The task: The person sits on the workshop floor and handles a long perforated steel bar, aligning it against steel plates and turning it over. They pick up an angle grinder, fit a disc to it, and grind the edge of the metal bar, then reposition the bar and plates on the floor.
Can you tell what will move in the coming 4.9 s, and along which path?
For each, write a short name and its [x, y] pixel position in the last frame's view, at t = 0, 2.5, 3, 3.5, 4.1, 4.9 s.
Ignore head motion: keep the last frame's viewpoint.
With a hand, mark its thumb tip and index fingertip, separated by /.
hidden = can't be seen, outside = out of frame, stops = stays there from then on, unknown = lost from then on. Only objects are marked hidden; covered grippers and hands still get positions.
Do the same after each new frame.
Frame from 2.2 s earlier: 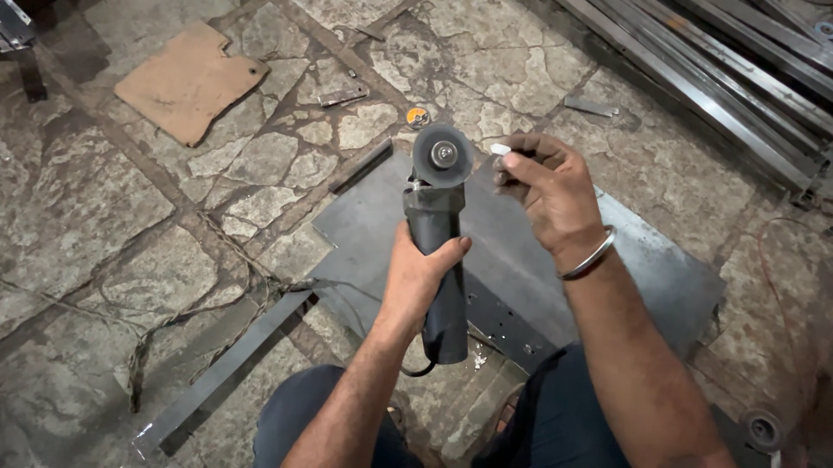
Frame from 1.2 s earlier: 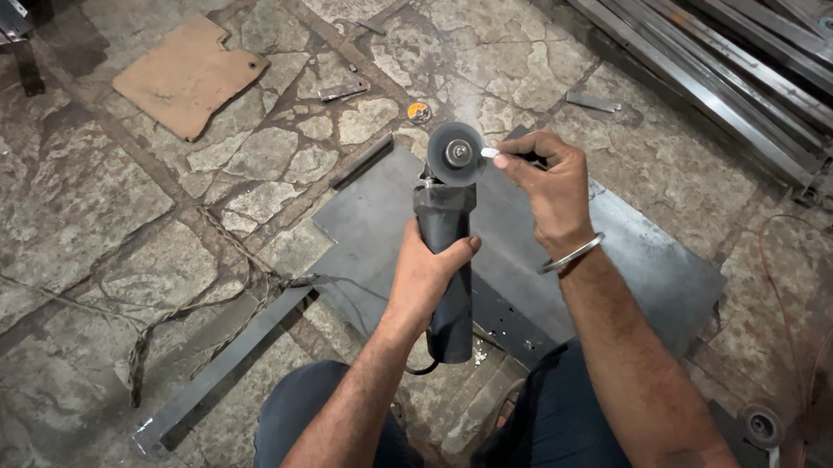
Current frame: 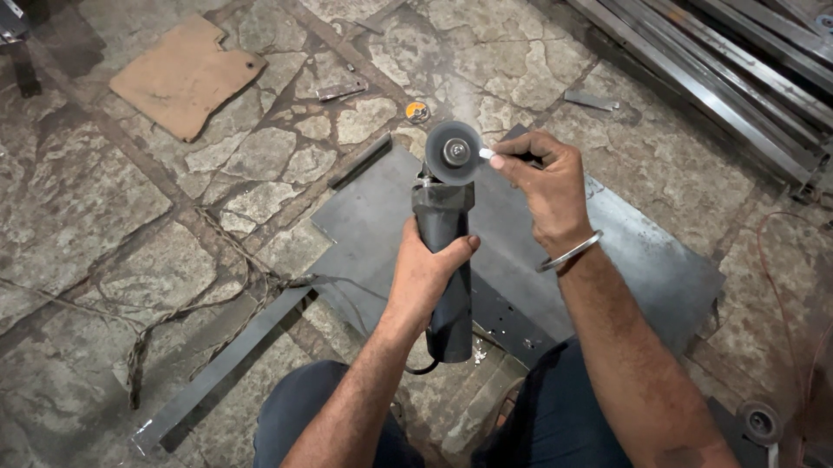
dark grey angle grinder: [448, 239] outside outside outside stops
small white chalk piece: [485, 153] hidden hidden hidden [584, 372] [482, 323]
left hand: [473, 241]/[444, 220] outside outside outside [418, 334]/[416, 322] [496, 371]/[465, 336]

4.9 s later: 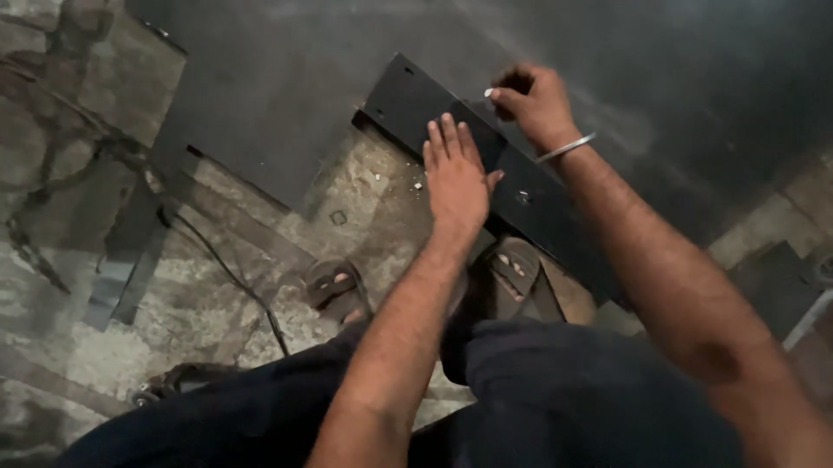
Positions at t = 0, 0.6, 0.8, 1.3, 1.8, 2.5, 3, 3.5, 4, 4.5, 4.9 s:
small white chalk piece: [488, 92] [427, 49] [425, 51] [420, 54] [426, 55] hidden hidden [697, 247] [729, 243] hidden hidden
left hand: [501, 176]/[458, 122] [507, 178]/[470, 124] [507, 179]/[470, 126] [508, 182]/[472, 127] [511, 178]/[475, 128] [509, 186]/[470, 131] [497, 186]/[447, 139] [498, 184]/[446, 139] [505, 181]/[451, 136] [535, 170]/[490, 120] [530, 147]/[476, 115]
right hand: [493, 92]/[494, 88] [431, 49]/[430, 36] [428, 50]/[426, 34] [428, 49]/[424, 43] [438, 56]/[430, 43] [519, 141]/[511, 125] [623, 215]/[606, 203] [715, 252]/[695, 242] [734, 248]/[731, 239] [423, 83]/[403, 75] [392, 100]/[377, 97]

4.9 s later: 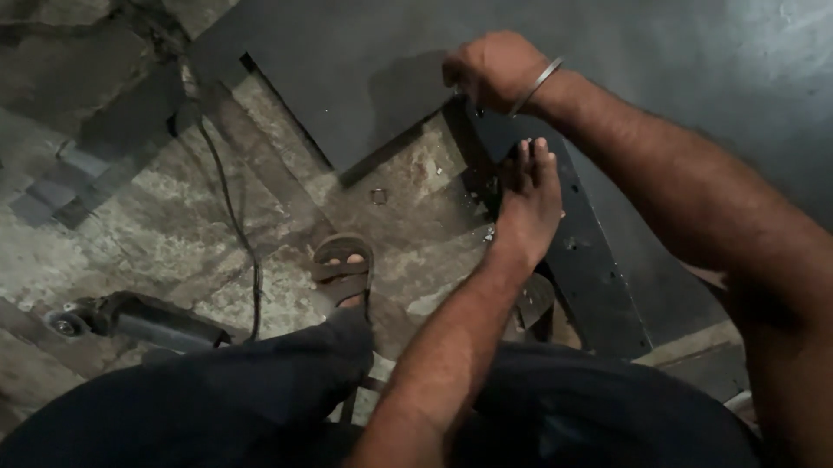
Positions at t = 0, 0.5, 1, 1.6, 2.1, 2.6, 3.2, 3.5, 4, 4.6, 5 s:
small white chalk piece: hidden hidden hidden hidden [602, 211] [570, 227] [557, 210] [551, 201] [540, 186] [521, 133] [505, 90]
long dark perforated steel bar: [565, 231] [565, 231] [565, 231] [565, 231] [565, 231] [565, 231] [554, 223] [547, 228] [531, 236] [533, 226] [522, 223]
left hand: [561, 193]/[533, 143] [558, 189]/[542, 143] [561, 192]/[538, 139] [558, 205]/[549, 153] [552, 201]/[542, 144] [528, 201]/[505, 164] [506, 185]/[501, 190] [503, 189]/[498, 199] [477, 202]/[466, 213] [487, 200]/[477, 204] [435, 174]/[427, 184]
right hand: [467, 88]/[453, 78] [468, 95]/[457, 86] [470, 89]/[456, 82] [530, 45]/[519, 48] [606, 212]/[612, 209] [578, 228]/[585, 216] [554, 196]/[564, 177] [548, 191]/[558, 182] [545, 182]/[549, 173] [555, 181]/[563, 177] [511, 94]/[515, 85]

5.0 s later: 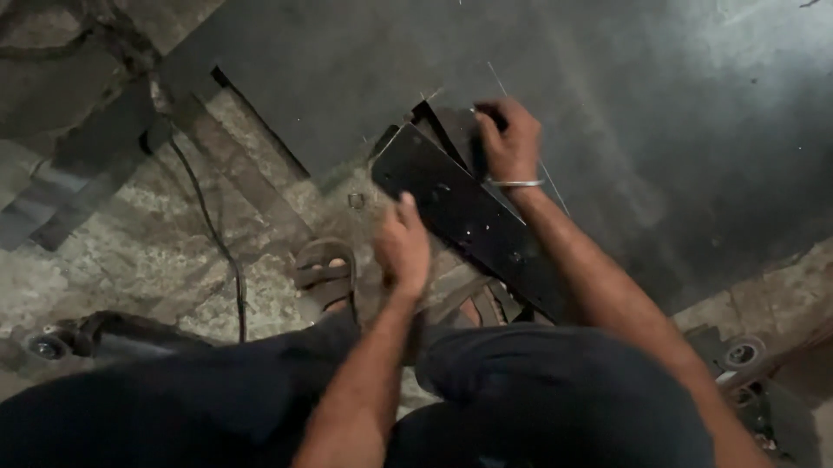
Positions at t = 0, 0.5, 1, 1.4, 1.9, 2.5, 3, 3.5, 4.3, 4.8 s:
small white chalk piece: [474, 110] [462, 101] [458, 98] [455, 99] [452, 101] [473, 88] [492, 76] [534, 66] [483, 83] [464, 97]
left hand: [407, 193]/[400, 203] [316, 84]/[279, 72] [318, 79]/[280, 71] [318, 81]/[281, 72] stops
right hand: [479, 114]/[484, 104] [466, 100]/[472, 95] [462, 104]/[469, 100] [460, 104]/[464, 99] [458, 106]/[461, 99] [478, 95]/[485, 90] [496, 80]/[501, 78] [537, 68]/[540, 70] [490, 85]/[493, 80] [471, 101]/[475, 94]

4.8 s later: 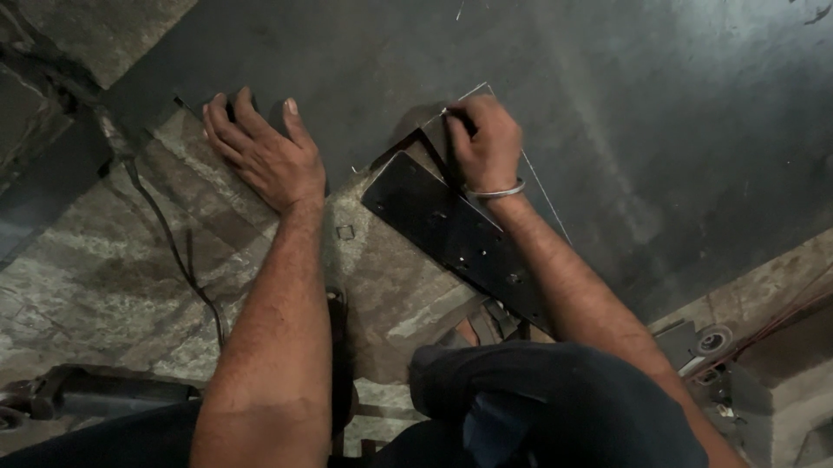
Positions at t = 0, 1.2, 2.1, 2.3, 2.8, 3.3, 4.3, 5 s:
small white chalk piece: [445, 112] [478, 87] [472, 88] [459, 99] [450, 116] [483, 90] [459, 107] hidden
right hand: [453, 116]/[456, 109] [483, 89]/[490, 87] [480, 90]/[485, 86] [463, 104]/[471, 97] [456, 122]/[462, 118] [488, 92]/[496, 84] [462, 112]/[469, 105] [403, 165]/[403, 152]

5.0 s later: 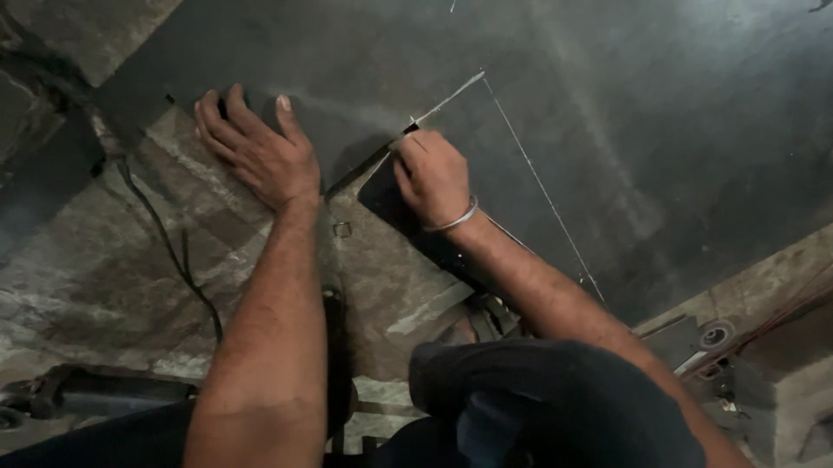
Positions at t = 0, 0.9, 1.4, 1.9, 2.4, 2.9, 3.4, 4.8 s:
small white chalk piece: hidden [484, 80] [482, 78] [519, 202] [541, 293] hidden hidden hidden
long dark perforated steel bar: [479, 256] [479, 256] [479, 256] [479, 256] [479, 256] [520, 202] [500, 207] [673, 53]
left hand: [280, 94]/[234, 87] [283, 94]/[237, 85] [283, 96]/[237, 85] [292, 95]/[247, 85] [313, 103]/[251, 107] [525, 188]/[526, 225] [493, 183]/[486, 198] unknown
right hand: [397, 158]/[397, 146] [490, 81]/[494, 72] [486, 76]/[493, 71] [523, 205]/[528, 205] [541, 302]/[539, 287] [530, 301]/[522, 295] [553, 304]/[545, 298] [569, 315]/[583, 298]

